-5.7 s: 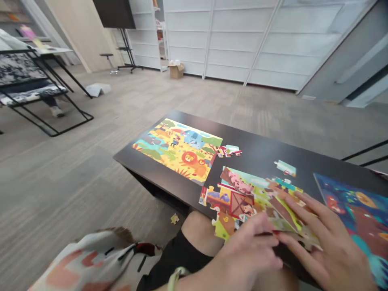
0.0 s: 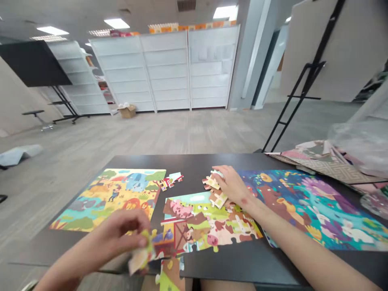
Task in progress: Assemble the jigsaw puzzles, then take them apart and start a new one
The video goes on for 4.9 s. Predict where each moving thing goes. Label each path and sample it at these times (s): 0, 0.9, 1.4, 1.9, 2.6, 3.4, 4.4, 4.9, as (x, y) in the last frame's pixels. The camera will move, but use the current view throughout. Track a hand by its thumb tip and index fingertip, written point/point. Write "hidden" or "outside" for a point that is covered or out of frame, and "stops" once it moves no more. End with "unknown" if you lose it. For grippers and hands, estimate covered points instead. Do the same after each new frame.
farm jigsaw puzzle pieces: (206, 222) (198, 222) (199, 224) (197, 228) (207, 218) (206, 215) (210, 217) (207, 218)
right hand: (216, 173)/(212, 170) (198, 210)/(193, 205) (184, 269)/(182, 277) (199, 254)/(189, 234) (193, 263)/(185, 233) (207, 258)/(192, 233) (228, 234)/(224, 231) (233, 269)/(224, 242)

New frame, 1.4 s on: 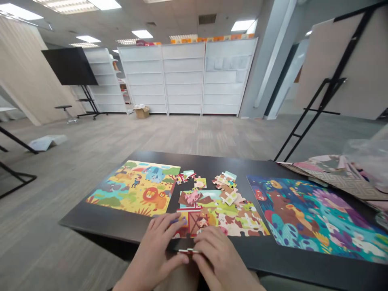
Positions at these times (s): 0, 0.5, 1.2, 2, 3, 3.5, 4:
farm jigsaw puzzle pieces: (212, 214) (210, 217) (220, 209) (217, 209) (222, 210) (218, 211) (225, 213)
left hand: (188, 257)/(188, 226) (166, 253)/(179, 246) (193, 231)/(203, 232) (197, 218)/(194, 195) (205, 208)/(205, 198) (184, 233)/(184, 221) (203, 225)/(209, 212)
right hand: (199, 247)/(196, 253) (211, 239)/(202, 222) (205, 247)/(200, 219) (217, 246)/(205, 222) (237, 226)/(233, 223) (240, 260)/(233, 234) unknown

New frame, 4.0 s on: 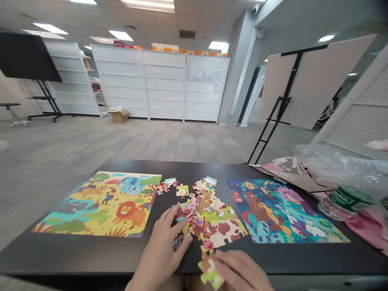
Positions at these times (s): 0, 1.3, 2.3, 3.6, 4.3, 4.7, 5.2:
farm jigsaw puzzle pieces: (206, 218) (197, 228) (196, 214) (198, 214) (191, 210) (189, 208) (192, 210)
left hand: (185, 235)/(191, 220) (177, 226)/(185, 212) (180, 239)/(195, 236) (189, 226)/(198, 228) (192, 247)/(213, 230) (198, 244)/(212, 234) (186, 230)/(197, 217)

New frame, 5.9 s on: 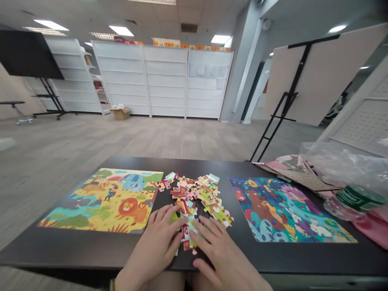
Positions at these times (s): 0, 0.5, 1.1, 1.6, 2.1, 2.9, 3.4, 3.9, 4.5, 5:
farm jigsaw puzzle pieces: (195, 204) (192, 200) (192, 198) (188, 194) (188, 194) (184, 200) (192, 195) (197, 199) stops
clear plastic bag: (327, 159) (327, 159) (327, 159) (327, 159) (327, 159) (327, 159) (327, 159) (342, 159) (234, 148) (191, 157)
red barn and sky puzzle section: (189, 233) (195, 249) (197, 245) (194, 227) (191, 226) hidden hidden hidden hidden hidden
left hand: (177, 230)/(189, 221) (179, 235)/(189, 227) (184, 239)/(192, 231) (177, 232)/(182, 236) (176, 234)/(181, 244) (157, 214)/(164, 201) (179, 245)/(190, 221) unknown
right hand: (198, 263)/(189, 235) (207, 266)/(195, 258) (212, 257)/(198, 251) (206, 227)/(197, 226) (197, 215)/(197, 220) (206, 191)/(199, 185) (210, 224)/(203, 205) (286, 167)/(282, 157) (254, 167)/(245, 166) (218, 186)/(210, 180)

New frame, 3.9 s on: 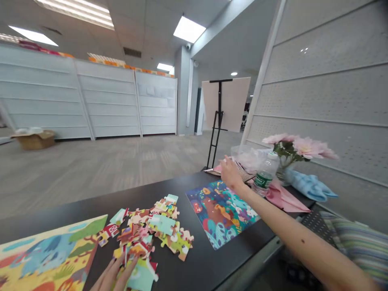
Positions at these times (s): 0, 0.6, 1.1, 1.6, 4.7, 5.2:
clear plastic bag: (246, 158) (177, 166) (129, 190) (140, 194) hidden outside
right hand: (222, 170)/(218, 162) (199, 178)/(193, 178) (171, 208)/(161, 205) (169, 197)/(167, 188) unknown

